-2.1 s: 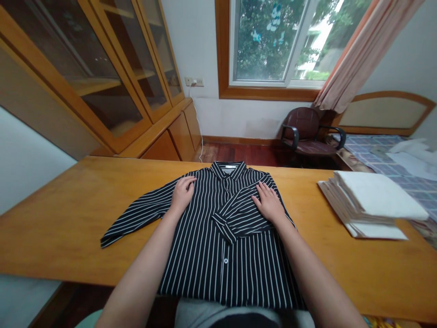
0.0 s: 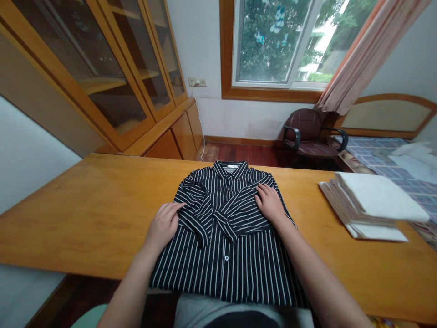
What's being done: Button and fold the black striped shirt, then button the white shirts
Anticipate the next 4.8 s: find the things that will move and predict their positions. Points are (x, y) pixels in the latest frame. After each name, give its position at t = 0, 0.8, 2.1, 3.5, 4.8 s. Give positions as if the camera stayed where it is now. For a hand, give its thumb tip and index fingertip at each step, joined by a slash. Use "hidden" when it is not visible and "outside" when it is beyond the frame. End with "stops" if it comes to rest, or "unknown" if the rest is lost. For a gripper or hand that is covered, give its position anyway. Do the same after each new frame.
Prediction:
left hand: (178, 213)/(187, 205) (179, 213)/(184, 203) (176, 211)/(179, 205) (214, 195)/(214, 183) (236, 194)/(239, 184)
right hand: (256, 195)/(255, 188) (206, 222)/(200, 214) (243, 221)/(239, 211) (223, 237)/(219, 218) (235, 244)/(229, 224)

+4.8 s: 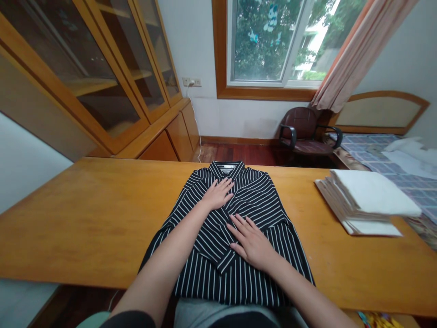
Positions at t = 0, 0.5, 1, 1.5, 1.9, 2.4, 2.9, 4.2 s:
left hand: (233, 195)/(236, 184) (232, 193)/(235, 183) (216, 180)/(213, 173) unknown
right hand: (232, 246)/(226, 226) (240, 197)/(236, 192) (237, 182)/(240, 174) (245, 179)/(248, 171) (250, 181)/(252, 173) (242, 209)/(244, 194) (243, 209)/(245, 193) (249, 222)/(252, 205)

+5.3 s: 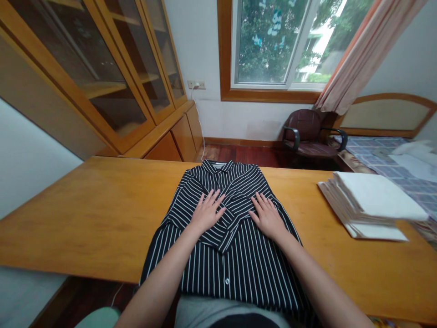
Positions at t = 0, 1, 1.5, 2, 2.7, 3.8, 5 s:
black striped shirt: (225, 231) (222, 229) (219, 230) (219, 227) (223, 226) (230, 225) (229, 224)
left hand: (225, 209)/(225, 195) (216, 207)/(214, 194) (208, 206)/(204, 194) (205, 204)/(200, 193) unknown
right hand: (249, 212)/(252, 198) (245, 218)/(247, 203) (238, 212)/(237, 198) (234, 206)/(233, 193) (254, 232)/(259, 213) (256, 208)/(253, 193) (261, 201)/(261, 187)

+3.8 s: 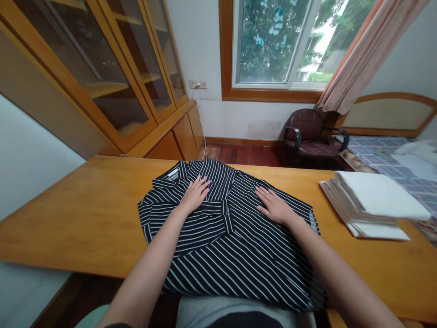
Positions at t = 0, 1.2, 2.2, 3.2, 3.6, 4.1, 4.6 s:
left hand: (208, 189)/(210, 183) (202, 187)/(199, 180) (197, 192)/(191, 185) (194, 194)/(187, 186) (196, 192)/(188, 186) (216, 192)/(213, 183) (202, 190)/(200, 181)
right hand: (257, 207)/(254, 192) (262, 200)/(262, 186) (264, 200)/(268, 189) (281, 200)/(284, 190) (282, 200)/(285, 190) stops

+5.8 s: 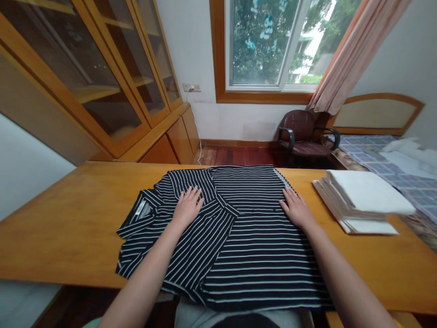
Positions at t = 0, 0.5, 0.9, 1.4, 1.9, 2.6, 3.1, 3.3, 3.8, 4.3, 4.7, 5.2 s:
black striped shirt: (229, 226) (230, 226) (230, 226) (231, 226) (232, 226) (231, 226) (232, 226) (232, 226) (232, 226) (233, 226) (234, 226) (239, 228)
left hand: (202, 199)/(200, 190) (204, 201)/(203, 190) (199, 191)/(194, 183) (199, 191)/(194, 183) unknown
right hand: (281, 201)/(282, 190) (284, 202)/(285, 192) (284, 202)/(286, 191) (257, 198)/(259, 187) (247, 202)/(249, 190) (280, 200)/(282, 192) (259, 206)/(258, 197) stops

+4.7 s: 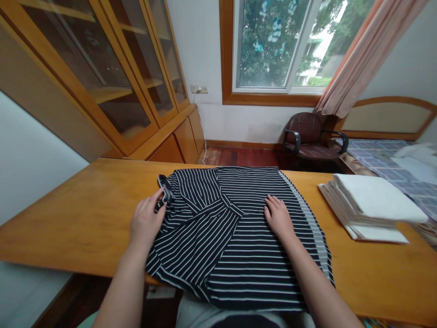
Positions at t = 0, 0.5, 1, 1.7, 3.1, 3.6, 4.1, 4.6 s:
left hand: (165, 204)/(163, 190) (197, 235)/(203, 225) (183, 256)/(184, 254) (202, 185)/(207, 179) (215, 193)/(215, 182) (204, 190)/(201, 179) (178, 212)/(170, 204) (179, 210)/(178, 207)
right hand: (266, 207)/(264, 200) (266, 207)/(264, 200) (242, 214)/(235, 208) (214, 247)/(206, 234) (272, 207)/(272, 196) (271, 202)/(269, 193) (284, 219)/(283, 207) (281, 218)/(278, 207)

